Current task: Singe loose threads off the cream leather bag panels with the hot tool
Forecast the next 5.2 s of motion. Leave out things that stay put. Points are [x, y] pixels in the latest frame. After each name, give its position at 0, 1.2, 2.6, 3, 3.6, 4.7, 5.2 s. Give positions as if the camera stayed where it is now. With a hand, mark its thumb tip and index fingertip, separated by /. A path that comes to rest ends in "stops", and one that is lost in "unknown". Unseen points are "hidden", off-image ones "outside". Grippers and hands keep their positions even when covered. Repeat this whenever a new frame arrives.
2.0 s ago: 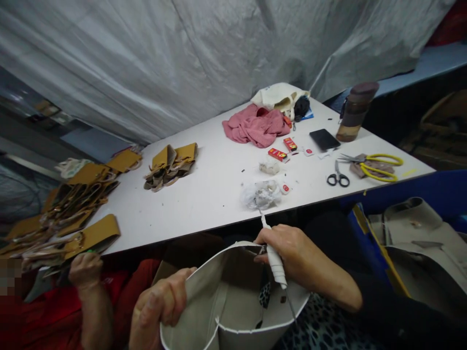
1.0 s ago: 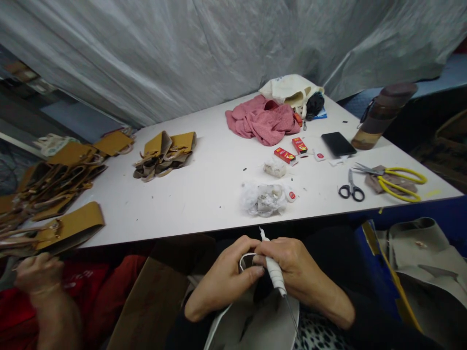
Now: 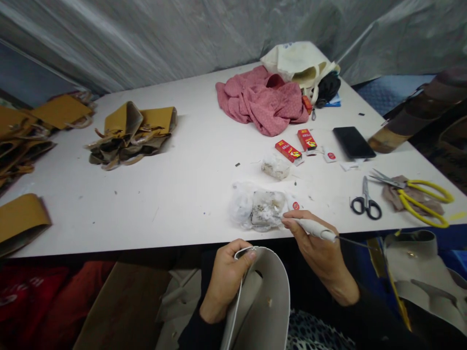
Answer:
white-wrapped hot tool with metal tip: [314, 228] [309, 233] [321, 234] [288, 210] [294, 236] [279, 226] [298, 292]
cream leather bag: [259, 301] [262, 315] [254, 307] [239, 306] [238, 315] [247, 325] [247, 337]
left hand: [258, 252]/[253, 259] [265, 258]/[262, 263] [253, 252]/[248, 259] [234, 242]/[228, 245] [235, 246]/[230, 246] [246, 255]/[242, 253] [247, 260]/[244, 258]
right hand: [286, 222]/[284, 220] [281, 234]/[276, 242] [290, 227]/[284, 230] [269, 211]/[272, 214] [270, 227]/[271, 226] [255, 234]/[255, 246] [261, 283]/[254, 278]

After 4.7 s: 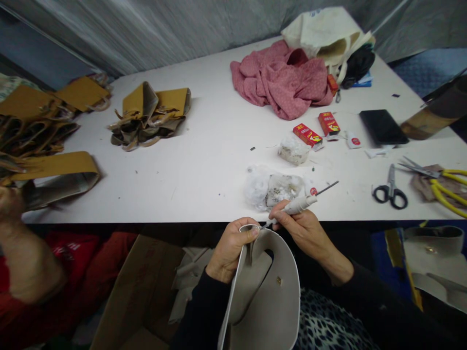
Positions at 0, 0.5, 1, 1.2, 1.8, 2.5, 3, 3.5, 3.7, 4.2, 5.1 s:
white-wrapped hot tool with metal tip: [298, 205] [314, 266] [345, 296] [341, 298] [344, 310] [334, 319] [299, 310] [266, 283] [271, 280] [284, 297] [276, 330]
cream leather bag: [263, 290] [263, 300] [266, 324] [267, 334] outside [207, 313] [234, 314] [223, 301] [227, 301] [220, 312] outside
left hand: [263, 231]/[257, 230] [264, 235]/[259, 234] [265, 248]/[256, 246] [266, 257]/[256, 254] [165, 281]/[161, 273] [129, 317]/[121, 312] [188, 323]/[181, 323] [183, 320]/[178, 322] [181, 321]/[176, 328] [168, 341]/outside outside/[260, 303]
right hand: [273, 211]/[271, 223] [277, 256]/[271, 252] [311, 265]/[296, 252] [310, 267]/[297, 263] [306, 292]/[313, 286] [301, 298]/[300, 292] [275, 310]/[272, 293] [274, 281]/[262, 284] [272, 285]/[263, 285] [261, 299]/[274, 295] [256, 317]/[255, 329]

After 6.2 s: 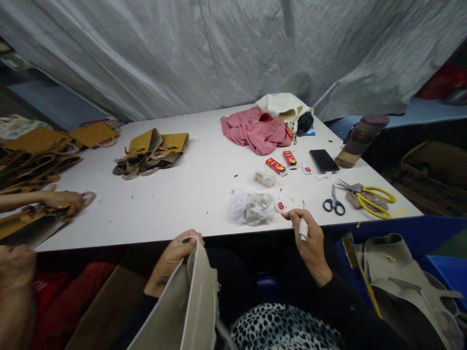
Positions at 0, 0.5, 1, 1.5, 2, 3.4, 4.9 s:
white-wrapped hot tool with metal tip: [303, 228] [286, 207] [293, 204] [282, 215] [278, 216] [287, 205] [278, 208]
cream leather bag: [234, 298] [245, 270] [249, 259] [245, 256] [242, 257] [242, 261] [244, 275]
small white glue bottle with red label: [281, 206] [280, 204] [284, 198] [271, 208] [268, 207] [278, 202] hidden
right hand: [290, 215]/[287, 216] [278, 202]/[280, 198] [280, 201]/[284, 200] [270, 213]/[269, 207] [270, 212]/[265, 207] [277, 202]/[276, 201] [260, 206]/[262, 209]

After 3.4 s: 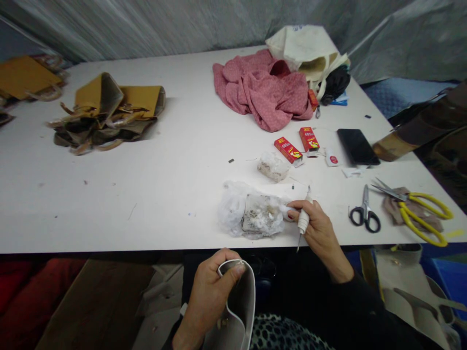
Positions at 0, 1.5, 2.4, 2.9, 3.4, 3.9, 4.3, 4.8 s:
white-wrapped hot tool with metal tip: [304, 218] [299, 240] [308, 260] [306, 260] [312, 237] [285, 226] [297, 264] [290, 261]
cream leather bag: [235, 309] [238, 340] outside [247, 349] [230, 336] outside outside outside
left hand: [242, 264]/[241, 269] [248, 273]/[250, 273] [262, 292]/[265, 295] [258, 290]/[256, 296] [240, 271]/[239, 277] [240, 287]/[236, 295] [245, 295]/[241, 297] [247, 295]/[242, 294]
right hand: [290, 212]/[288, 208] [268, 231]/[271, 232] [279, 262]/[277, 276] [276, 258]/[273, 273] [280, 228]/[277, 230] [262, 228]/[267, 229] [267, 269]/[266, 281] [258, 270]/[258, 280]

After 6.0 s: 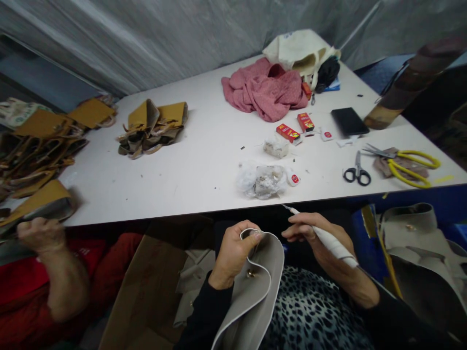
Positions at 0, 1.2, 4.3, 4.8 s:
white-wrapped hot tool with metal tip: [332, 244] [301, 282] hidden [201, 217]
cream leather bag: [254, 292] [261, 304] hidden hidden
left hand: [265, 234]/[260, 238] [255, 275]/[256, 251] unknown
right hand: [298, 228]/[289, 222] [269, 270]/[273, 272] unknown

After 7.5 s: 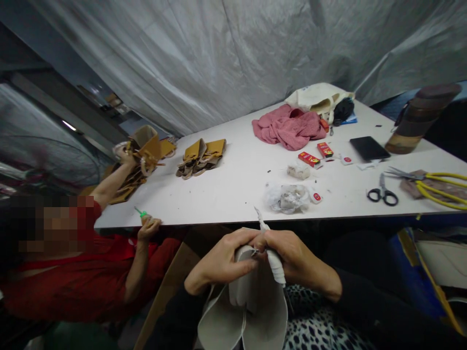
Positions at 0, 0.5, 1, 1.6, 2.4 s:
white-wrapped hot tool with metal tip: [274, 261] [274, 233] [335, 202] [314, 194] [321, 195]
cream leather bag: [244, 303] [257, 280] [252, 256] [281, 257] [281, 267]
left hand: [258, 264]/[267, 238] [259, 229]/[261, 225] [260, 213]/[257, 218] [289, 225]/[287, 229] [291, 229]/[291, 231]
right hand: [259, 256]/[262, 258] [262, 225]/[265, 227] [314, 195]/[310, 196] [297, 191]/[297, 195] [304, 195]/[301, 205]

